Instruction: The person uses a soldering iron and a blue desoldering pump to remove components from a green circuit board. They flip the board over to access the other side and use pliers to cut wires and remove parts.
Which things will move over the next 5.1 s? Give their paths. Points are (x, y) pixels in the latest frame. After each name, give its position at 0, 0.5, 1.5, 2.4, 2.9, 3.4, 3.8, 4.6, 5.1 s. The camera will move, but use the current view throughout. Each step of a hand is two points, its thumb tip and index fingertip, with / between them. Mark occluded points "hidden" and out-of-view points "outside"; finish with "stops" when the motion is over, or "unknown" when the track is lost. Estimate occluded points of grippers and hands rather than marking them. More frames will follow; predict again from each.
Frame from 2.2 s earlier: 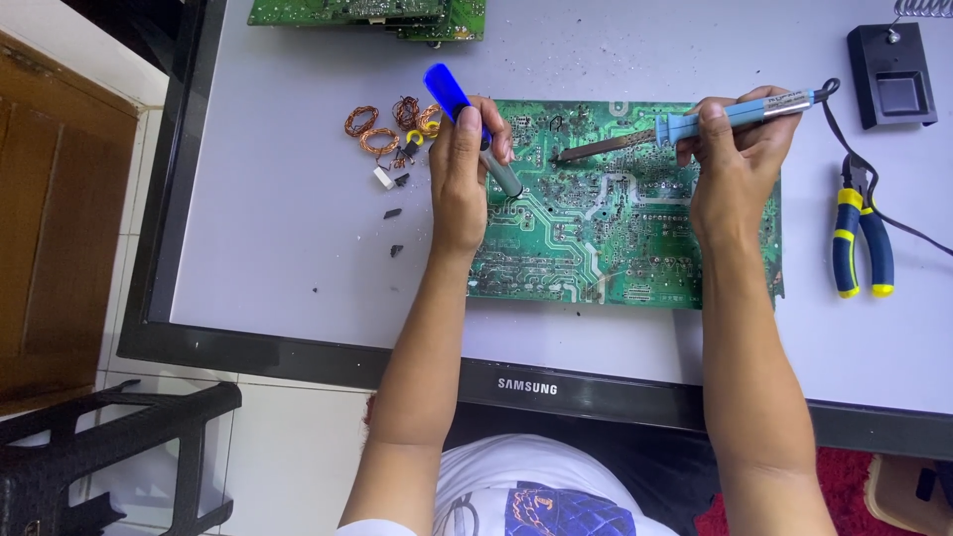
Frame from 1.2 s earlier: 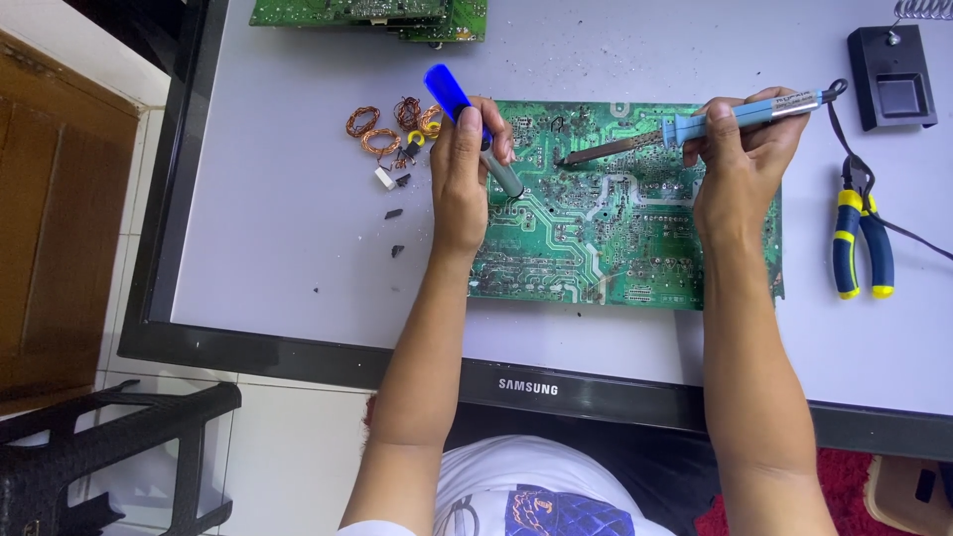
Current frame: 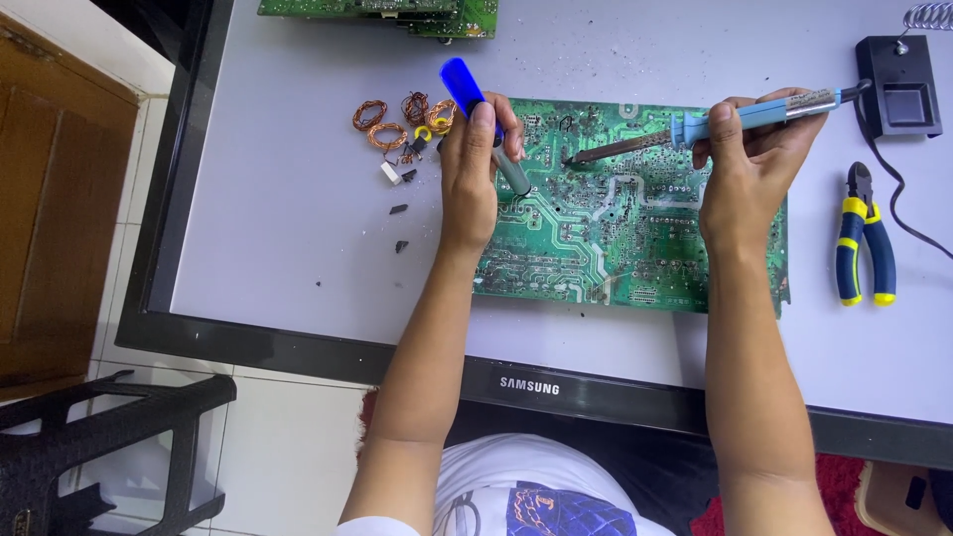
right hand: (723, 101)/(762, 115) (721, 99)/(766, 104) (720, 101)/(786, 86) (728, 108)/(752, 115) (724, 100)/(750, 105) (728, 106)/(747, 105) (726, 111)/(746, 113) (733, 108)/(759, 102) (737, 109)/(761, 103)

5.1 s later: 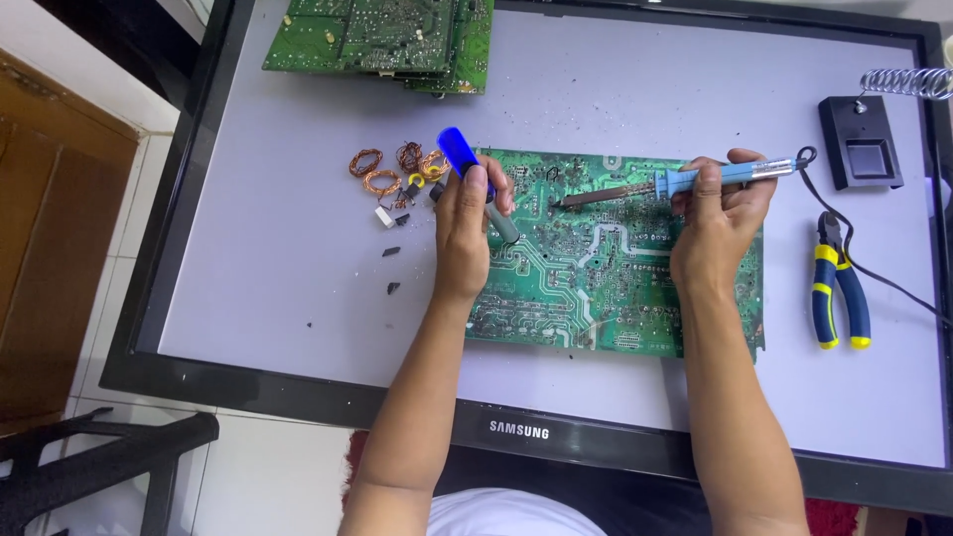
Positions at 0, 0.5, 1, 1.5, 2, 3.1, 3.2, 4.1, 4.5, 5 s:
right hand: (713, 163)/(735, 157) (696, 165)/(732, 158) (693, 174)/(730, 166) (719, 184)/(751, 176) (702, 171)/(738, 169) (705, 170)/(732, 177) (704, 170)/(731, 177) (702, 170)/(734, 166) (698, 169)/(732, 166) (704, 167)/(734, 176)

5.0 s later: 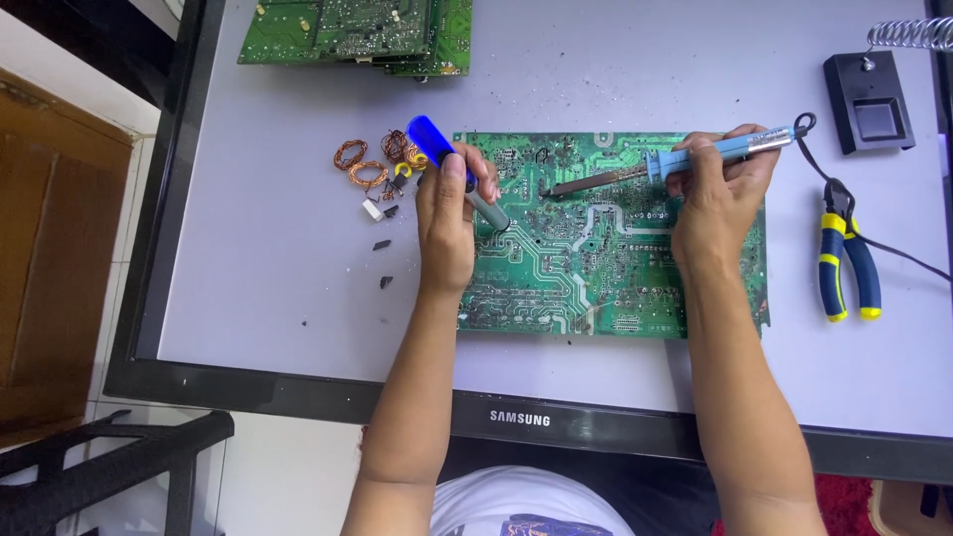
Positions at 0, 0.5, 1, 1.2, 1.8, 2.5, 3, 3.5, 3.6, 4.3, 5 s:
light blue soldering iron: (673, 162) (675, 154) (671, 149) (669, 145) (651, 107) (674, 123) (670, 150) (672, 159) (673, 159) (660, 156) (652, 156)
right hand: (699, 140)/(730, 148) (702, 132)/(740, 132) (696, 125)/(744, 107) (694, 116)/(747, 92) (667, 69)/(696, 58) (702, 87)/(727, 94) (700, 123)/(728, 137) (706, 135)/(736, 147) (705, 136)/(735, 150) (672, 131)/(724, 124) (657, 132)/(713, 117)

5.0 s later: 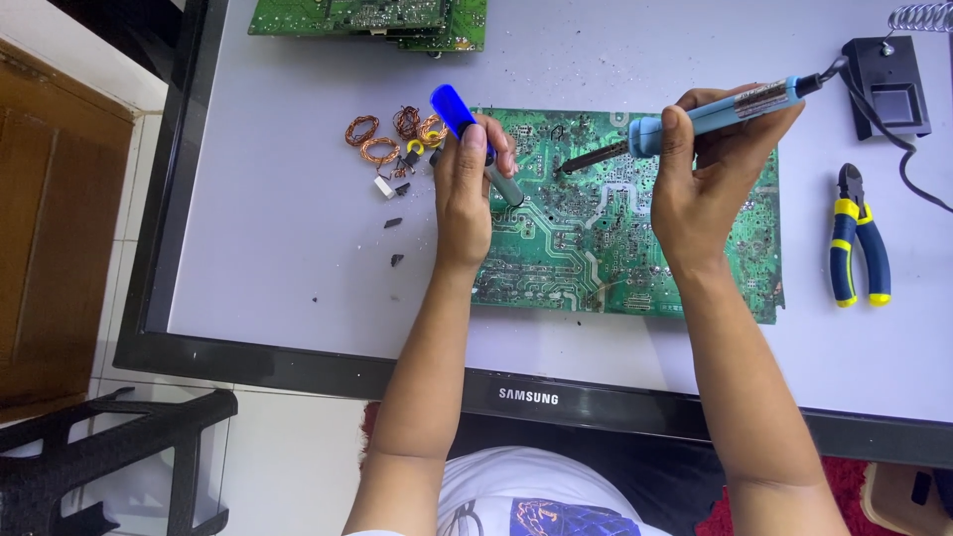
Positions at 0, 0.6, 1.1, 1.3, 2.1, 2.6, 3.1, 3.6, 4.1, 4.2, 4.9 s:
light blue soldering iron: (673, 130) (669, 132) (659, 134) (666, 131) (699, 133) (710, 135) (697, 132) (689, 144) stops
blue desoldering pump: (476, 147) (458, 141) (451, 118) (457, 95) (508, 118) (528, 123) (510, 129) (500, 170) (513, 173) (526, 169) (517, 165)
left hand: (476, 134)/(504, 150) (455, 127)/(483, 133) (463, 109)/(463, 87) (467, 87)/(464, 62) (527, 124)/(520, 97) (549, 133)/(544, 110) (536, 131)/(527, 117) (442, 153)/(513, 179) (494, 159)/(535, 194) (514, 159)/(551, 185) (504, 157)/(545, 162)
right hand: (678, 105)/(737, 89) (671, 111)/(724, 98) (660, 114)/(708, 105) (671, 107)/(715, 106) (731, 108)/(779, 99) (744, 109)/(780, 110) (731, 109)/(756, 119) (711, 125)/(745, 123) (700, 145)/(741, 131) (699, 147)/(737, 131) (697, 134)/(733, 128)

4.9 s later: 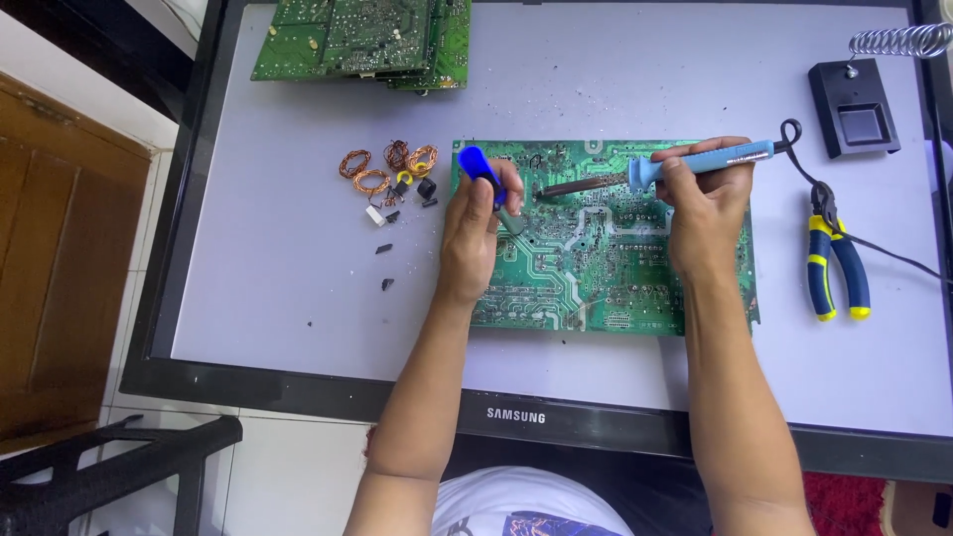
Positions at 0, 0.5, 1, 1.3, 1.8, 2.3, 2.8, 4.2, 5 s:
light blue soldering iron: (660, 170) (659, 167) (661, 166) (662, 168) (659, 169) (653, 172) (646, 177) (643, 150) (655, 152)
blue desoldering pump: (491, 192) (456, 180) (457, 178) (459, 178) (456, 178) (449, 177) (438, 176) (440, 172) (473, 146)
left hand: (478, 185)/(519, 188) (473, 179)/(477, 157) (478, 174)/(474, 158) (479, 175)/(475, 157) (476, 175)/(473, 158) (468, 172)/(464, 155) (452, 171)/(452, 156) (454, 168)/(450, 143) (491, 142)/(480, 129)
right hand: (668, 157)/(701, 150) (677, 145)/(700, 145) (683, 145)/(709, 154) (684, 146)/(711, 154) (681, 147)/(709, 154) (660, 160)/(697, 154) (631, 175)/(668, 161) (642, 130)/(679, 135) (664, 136)/(697, 132)

